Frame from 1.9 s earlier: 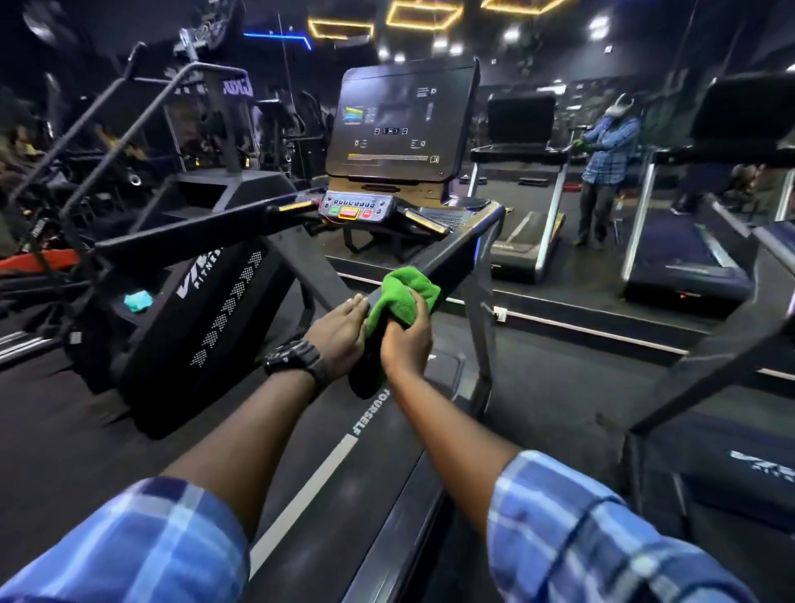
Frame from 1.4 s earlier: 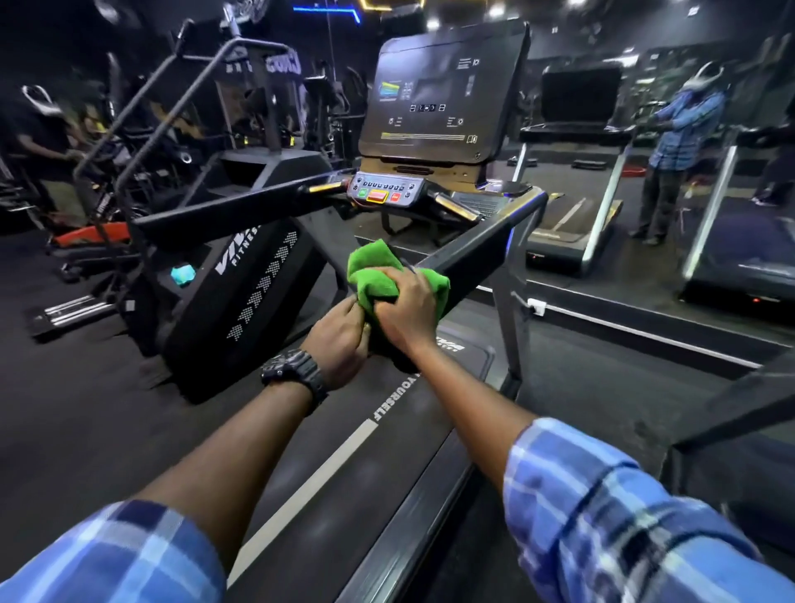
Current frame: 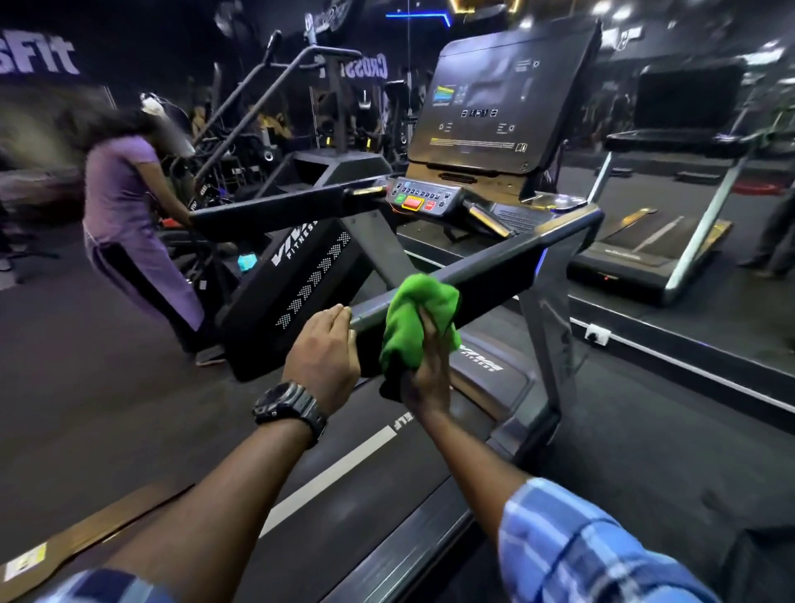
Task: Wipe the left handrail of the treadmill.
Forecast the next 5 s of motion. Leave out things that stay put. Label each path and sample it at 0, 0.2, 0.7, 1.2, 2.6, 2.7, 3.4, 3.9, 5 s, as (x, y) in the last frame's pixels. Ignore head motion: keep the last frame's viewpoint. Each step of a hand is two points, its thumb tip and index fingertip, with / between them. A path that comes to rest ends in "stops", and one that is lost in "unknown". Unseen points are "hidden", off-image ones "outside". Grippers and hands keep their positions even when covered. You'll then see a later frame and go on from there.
green microfiber cloth: (416, 323) (400, 304) (419, 307) (439, 291) (487, 277) (504, 242) (493, 247) (494, 238) (541, 218)
left hand: (351, 335)/(343, 318) (358, 334)/(350, 316) (369, 321)/(358, 332) (406, 309)/(377, 306) (431, 294)/(413, 286) (435, 290)/(416, 288) (442, 299)/(414, 280) (444, 297)/(416, 278) (492, 265)/(486, 263)
right hand: (393, 357)/(411, 310) (366, 330)/(391, 289) (407, 357)/(407, 306) (449, 331)/(432, 290) (477, 305)/(490, 271) (491, 268)/(502, 243) (480, 280)/(484, 250) (492, 261)/(488, 246) (536, 234)/(536, 222)

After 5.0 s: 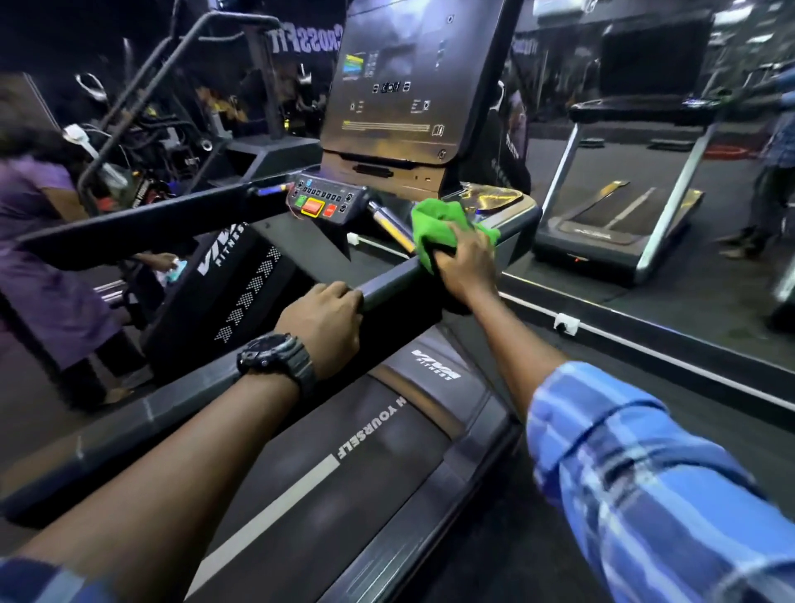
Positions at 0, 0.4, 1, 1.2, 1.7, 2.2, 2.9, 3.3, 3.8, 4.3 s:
green microfiber cloth: (445, 231) (439, 289) (308, 362) (290, 419) (109, 510) (61, 489) (15, 500) (58, 463) (109, 441) (150, 420)
left hand: (361, 312)/(357, 307) (352, 320)/(357, 302) (232, 374)/(257, 365) (181, 409)/(201, 396) (136, 430)/(168, 424) (70, 432)/(104, 417) (86, 419)/(122, 422) (165, 382)/(197, 382) (197, 362)/(228, 369) (218, 347)/(253, 345)
right hand: (436, 255)/(442, 234) (414, 320)/(434, 292) (268, 417)/(302, 367) (276, 426)/(288, 409) (160, 524)/(143, 464) (79, 553)/outside outside/(1, 553) (11, 479)/(59, 433) (82, 460)/(109, 454) (131, 418)/(154, 421)

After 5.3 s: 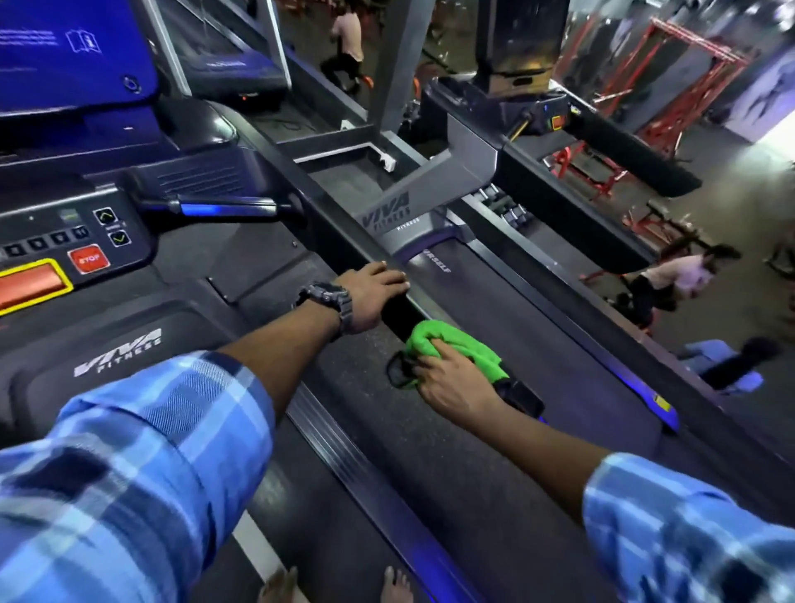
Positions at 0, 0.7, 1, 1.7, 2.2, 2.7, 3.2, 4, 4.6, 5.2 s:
green microfiber cloth: (450, 352) (436, 320) (409, 326) (385, 265) (354, 238) (303, 195) (237, 147) (207, 129) (223, 131) (175, 171)
left hand: (376, 305)/(409, 278) (347, 277)/(372, 245) (332, 272)/(365, 247) (319, 225)/(333, 213) (299, 219)/(318, 199) (238, 194)/(239, 193) (240, 195)/(233, 191) (239, 192)/(233, 190) (167, 181)/(164, 165) (147, 172)/(139, 158)
right hand: (436, 395)/(446, 397) (420, 348)/(428, 356) (400, 375)/(404, 367) (370, 299)/(378, 305) (343, 279)/(341, 263) (297, 214)/(292, 207) (253, 164)/(232, 154) (203, 152)/(172, 130) (241, 154)/(218, 130) (179, 170)/(174, 176)

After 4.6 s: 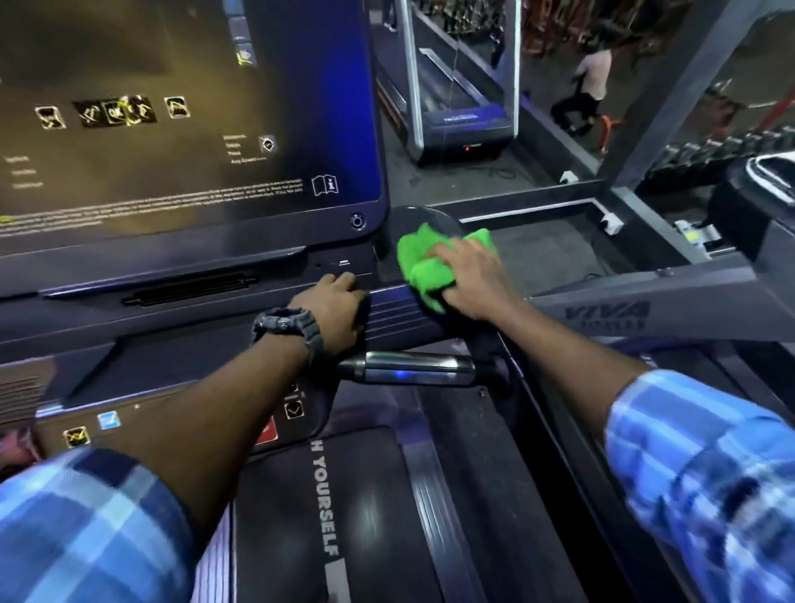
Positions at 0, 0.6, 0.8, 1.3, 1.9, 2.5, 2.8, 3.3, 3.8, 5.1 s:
green microfiber cloth: (436, 260) (372, 317) (383, 333) (439, 359) (419, 357) (398, 349) (430, 326) (373, 331) (214, 332) outside
left hand: (362, 323)/(365, 298) (345, 313)/(343, 292) (341, 314)/(344, 295) (351, 302)/(346, 299) (363, 308)/(350, 312) (376, 305)/(362, 318) (375, 302)/(362, 319) (317, 325)/(306, 334) (110, 389)/(114, 402) outside
right hand: (449, 288)/(431, 257) (375, 320)/(370, 318) (366, 334)/(361, 343) (443, 408)/(410, 352) (398, 380)/(411, 342) (358, 380)/(369, 338) (419, 338)/(436, 316) (374, 356)/(380, 309) (153, 364)/(180, 326) outside

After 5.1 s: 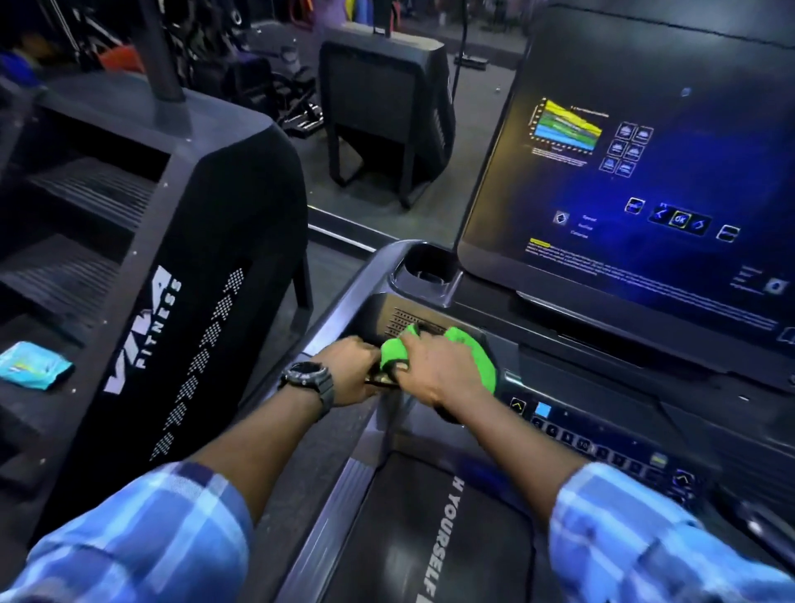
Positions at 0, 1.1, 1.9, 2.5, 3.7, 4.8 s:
green microfiber cloth: (439, 356) (358, 301) (414, 273) (436, 260) (362, 285) (337, 301)
left hand: (384, 389)/(377, 371) (333, 335)/(331, 312) (359, 311)/(352, 307) (363, 308)/(362, 296) (342, 335)/(330, 334) (285, 386)/(282, 381)
right hand: (394, 369)/(407, 349) (353, 329)/(341, 289) (401, 302)/(396, 258) (403, 249)/(413, 257) (352, 320)/(337, 300) (320, 322)/(315, 306)

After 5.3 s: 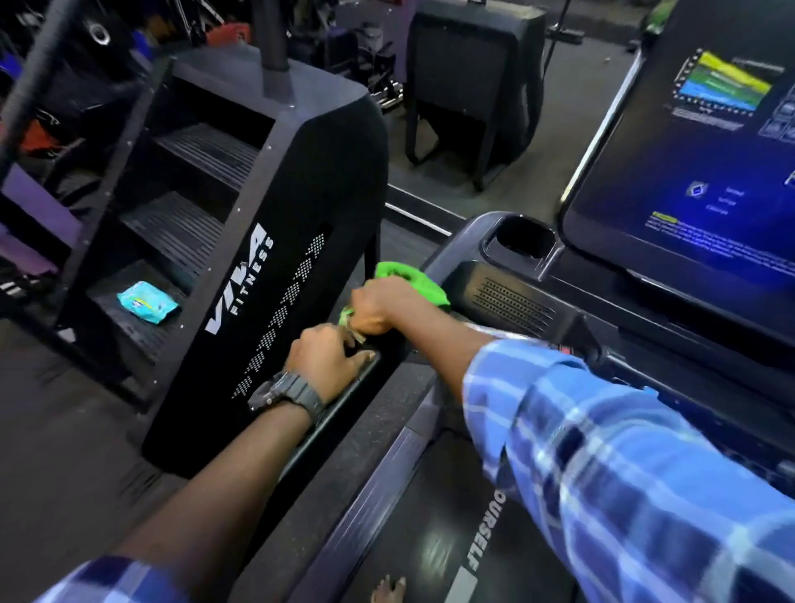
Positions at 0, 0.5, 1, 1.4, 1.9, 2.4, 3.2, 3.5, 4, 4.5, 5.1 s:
green microfiber cloth: (400, 287) (378, 310) (361, 332) (370, 327) (397, 367) (368, 417) (357, 356) (333, 380) (285, 441) (295, 465) (319, 415)
left hand: (373, 353)/(348, 350) (362, 399)/(311, 407) (356, 396)/(305, 399) (364, 407)/(313, 399) (356, 420)/(319, 399) (353, 402)/(324, 400) (315, 474)/(281, 423) (285, 529)/(244, 471) (279, 527)/(248, 482) (272, 527)/(243, 494) (264, 532)/(238, 490)
right hand: (357, 314)/(366, 308) (327, 343)/(337, 332) (318, 361)/(322, 354) (338, 347)/(340, 338) (363, 388)/(390, 349) (377, 387)/(365, 375) (356, 397)/(333, 364) (290, 413)/(296, 394) (263, 508)/(245, 458) (299, 534)/(268, 475) (288, 437)/(285, 401)

